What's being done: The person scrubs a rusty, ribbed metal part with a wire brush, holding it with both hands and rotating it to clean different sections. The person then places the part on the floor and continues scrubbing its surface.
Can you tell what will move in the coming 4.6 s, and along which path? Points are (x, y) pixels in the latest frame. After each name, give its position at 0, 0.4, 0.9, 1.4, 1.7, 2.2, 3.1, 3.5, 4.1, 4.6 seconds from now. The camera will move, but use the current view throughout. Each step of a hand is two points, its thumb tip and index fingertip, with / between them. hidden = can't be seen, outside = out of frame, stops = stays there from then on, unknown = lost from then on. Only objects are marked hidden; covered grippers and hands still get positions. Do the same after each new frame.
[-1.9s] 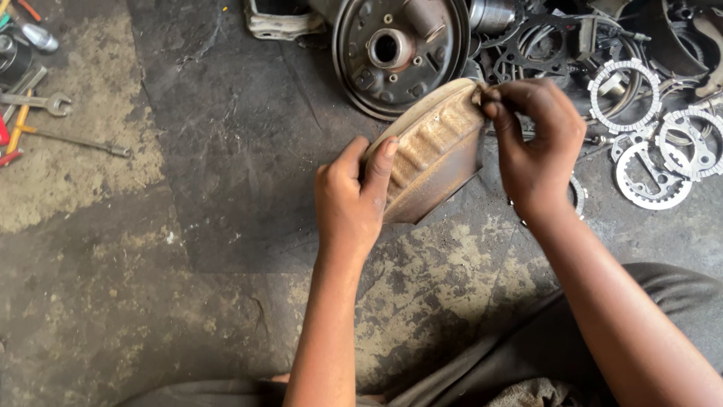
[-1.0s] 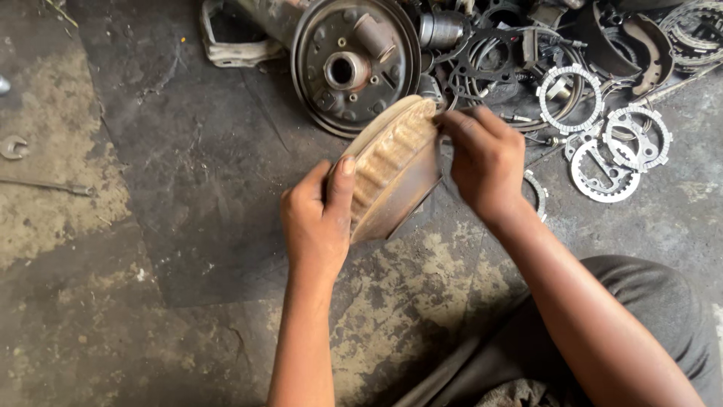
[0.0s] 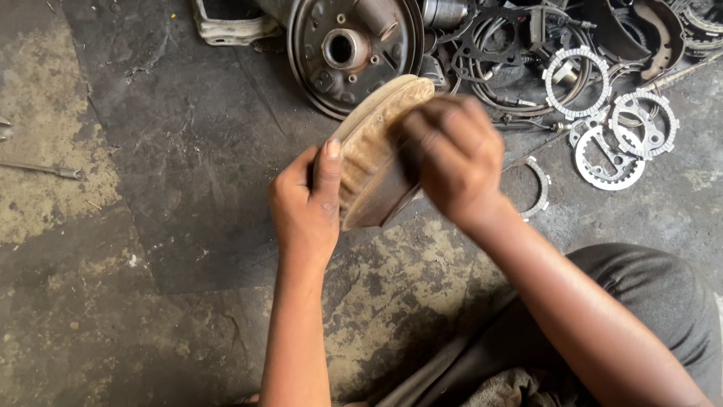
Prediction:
rusty ribbed brake drum: (382, 151) (387, 155) (387, 157) (399, 161) (394, 156) (392, 159) (392, 158) (395, 161) (386, 157) (387, 157)
small piece of sandpaper: (429, 107) (425, 106) (431, 106) (448, 115) hidden hidden hidden (450, 117) (438, 110) hidden
left hand: (334, 142)/(346, 179) (340, 143)/(339, 181) (336, 144)/(337, 189) (357, 147)/(346, 188) (352, 147)/(350, 191) (355, 147)/(347, 191) (372, 147)/(372, 153) (351, 145)/(351, 187) (338, 144)/(343, 190) (342, 144)/(344, 191)
right hand: (401, 127)/(405, 122) (431, 102)/(428, 93) (450, 101)/(438, 100) (458, 102)/(447, 100) (427, 129)/(431, 123) (407, 143)/(414, 139) (404, 190)/(395, 179) (463, 113)/(458, 110) (469, 104)/(459, 104) (437, 175)/(397, 131)

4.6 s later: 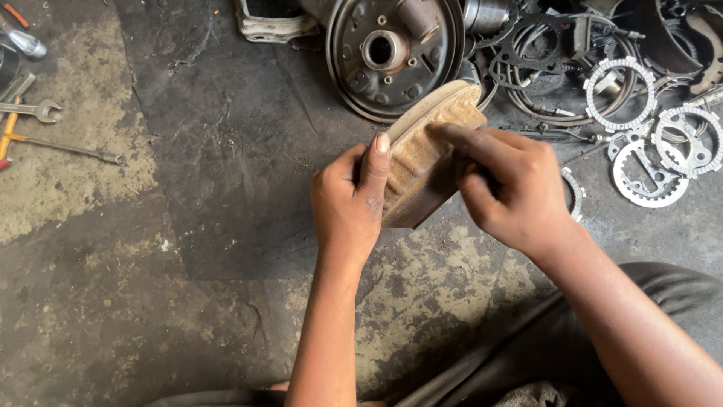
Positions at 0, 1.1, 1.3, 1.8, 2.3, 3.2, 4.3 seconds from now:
rusty ribbed brake drum: (427, 154) (428, 157) (435, 161) (418, 156) (396, 151) (426, 161) (425, 142)
left hand: (384, 138)/(380, 186) (385, 142)/(385, 186) (398, 143)/(389, 190) (361, 139)/(368, 181) (323, 138)/(349, 172) (364, 146)/(363, 190) (377, 140)/(380, 168)
right hand: (477, 175)/(440, 128) (485, 184)/(444, 138) (476, 176)/(445, 133) (558, 112)/(605, 32) (495, 130)/(499, 111) (493, 129)/(485, 114) (438, 171)/(432, 159)

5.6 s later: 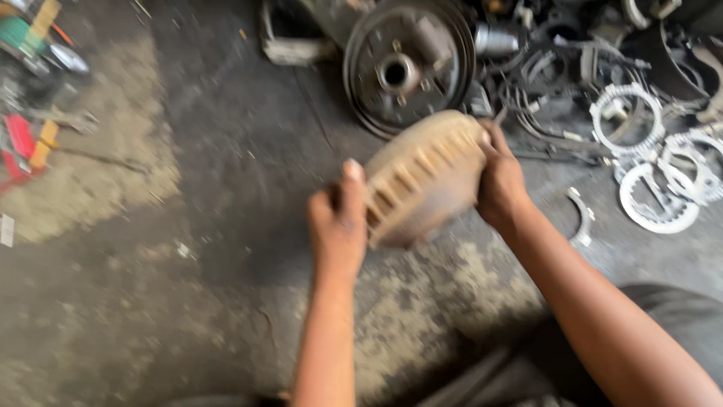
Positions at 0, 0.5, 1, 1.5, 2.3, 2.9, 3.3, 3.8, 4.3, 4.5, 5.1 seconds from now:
rusty ribbed brake drum: (426, 180) (433, 182) (431, 181) (421, 181) (401, 184) (389, 204) (392, 205) (438, 194) (442, 210) (437, 205) (448, 209)
small piece of sandpaper: (487, 136) (507, 131) (502, 135) (495, 133) (489, 143) (448, 169) (466, 194) (487, 182) (478, 181) (475, 174) (487, 202)
left hand: (353, 171)/(361, 214) (359, 165)/(367, 197) (354, 165)/(371, 178) (345, 171)/(359, 191) (339, 181)/(346, 185) (350, 196)/(366, 176) (344, 187)/(364, 210) (422, 203)/(430, 183) (445, 179)/(417, 176) (437, 178)/(407, 182) (428, 188)/(415, 159)
right hand: (484, 139)/(473, 132) (513, 121)/(504, 124) (513, 122)/(499, 125) (505, 125)/(495, 125) (502, 129)/(493, 136) (461, 157)/(444, 157) (485, 182)/(470, 183) (503, 179)/(490, 174) (492, 180)/(484, 169) (490, 170)/(487, 164) (491, 204)/(488, 199)

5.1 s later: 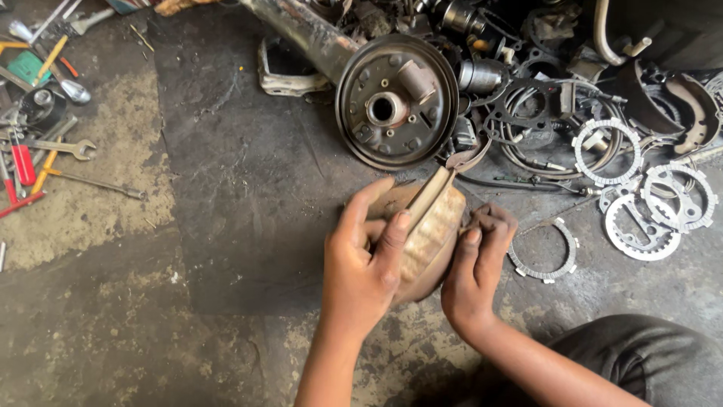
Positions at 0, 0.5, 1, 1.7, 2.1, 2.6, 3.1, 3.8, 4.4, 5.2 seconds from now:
rusty ribbed brake drum: (427, 235) (419, 217) (421, 228) (421, 221) (420, 220) (423, 221) (404, 216) (410, 208) (409, 213) (421, 221)
small piece of sandpaper: (467, 228) (465, 207) (473, 188) (467, 185) (468, 187) (461, 186) hidden hidden hidden (454, 176)
left hand: (405, 215)/(395, 186) (397, 190)/(378, 207) (398, 222)/(390, 235) (396, 204)/(379, 230) (387, 204)/(382, 218) (399, 202)/(382, 236) (367, 197)/(371, 217) (374, 193)/(383, 220) (382, 193)/(391, 211) (396, 205)/(400, 227)
right hand: (470, 230)/(468, 225) (466, 216)/(464, 211) (485, 175)/(486, 170) (477, 198)/(466, 184) (483, 190)/(471, 181) (476, 194)/(466, 186) (436, 217)/(430, 212) (395, 268)/(382, 260) (441, 205)/(430, 193) (470, 181)/(466, 175)

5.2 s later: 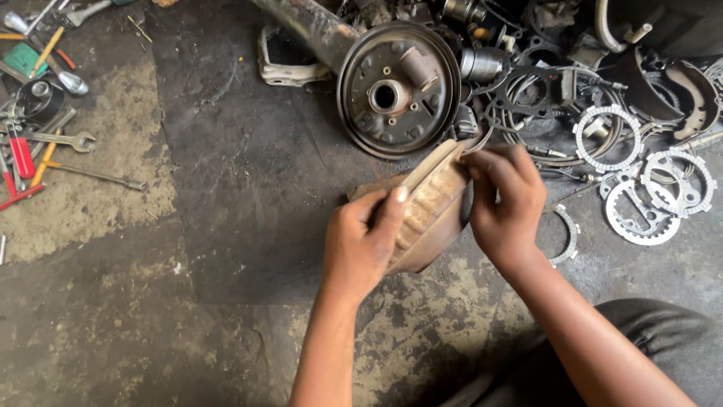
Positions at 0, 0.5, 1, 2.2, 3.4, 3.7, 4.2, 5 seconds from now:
rusty ribbed brake drum: (428, 208) (434, 194) (440, 209) (412, 200) (412, 207) (419, 194) (409, 200) (423, 204)
small piece of sandpaper: (462, 162) hidden hidden (463, 139) hidden hidden hidden (457, 166)
left hand: (403, 192)/(406, 214) (407, 181)/(406, 207) (419, 191)/(409, 224) (383, 169)/(384, 200) (393, 174)/(398, 215) (392, 175)/(397, 193) (383, 175)/(386, 202) (402, 175)/(397, 211)
right hand: (478, 167)/(474, 160) (428, 237)/(418, 220) (527, 153)/(512, 152) (483, 141)/(473, 139) (449, 177)/(448, 169) (408, 221)/(401, 215) (410, 215)/(408, 213) (473, 162)/(462, 163)

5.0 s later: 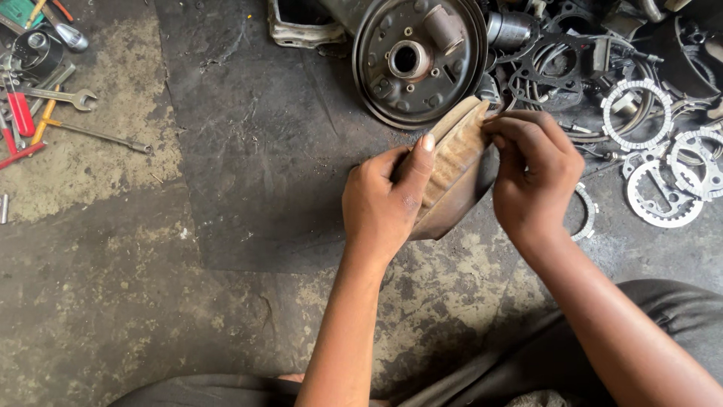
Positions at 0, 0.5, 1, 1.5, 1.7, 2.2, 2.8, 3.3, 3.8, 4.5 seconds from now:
rusty ribbed brake drum: (451, 170) (437, 167) (431, 175) (422, 173) (433, 172) (457, 175) (436, 169) (436, 169) (443, 165) (451, 174)
small piece of sandpaper: (487, 131) (514, 107) (501, 118) (487, 128) (488, 119) (491, 123) (523, 95) hidden hidden hidden
left hand: (432, 137)/(422, 179) (404, 134)/(421, 156) (387, 128)/(407, 145) (372, 132)/(394, 148) (400, 131)/(415, 155) (435, 137)/(432, 160) (404, 129)/(424, 156) (423, 134)/(439, 156) (411, 128)/(430, 145) (441, 135)/(444, 163)
right hand: (504, 128)/(493, 127) (532, 111)/(523, 106) (400, 286)/(383, 275) (495, 128)/(493, 118) (501, 121)/(502, 112) (504, 126)/(493, 120) (534, 99)/(529, 91) (449, 184)/(434, 176) (405, 279)/(394, 271) (481, 174)/(467, 165)

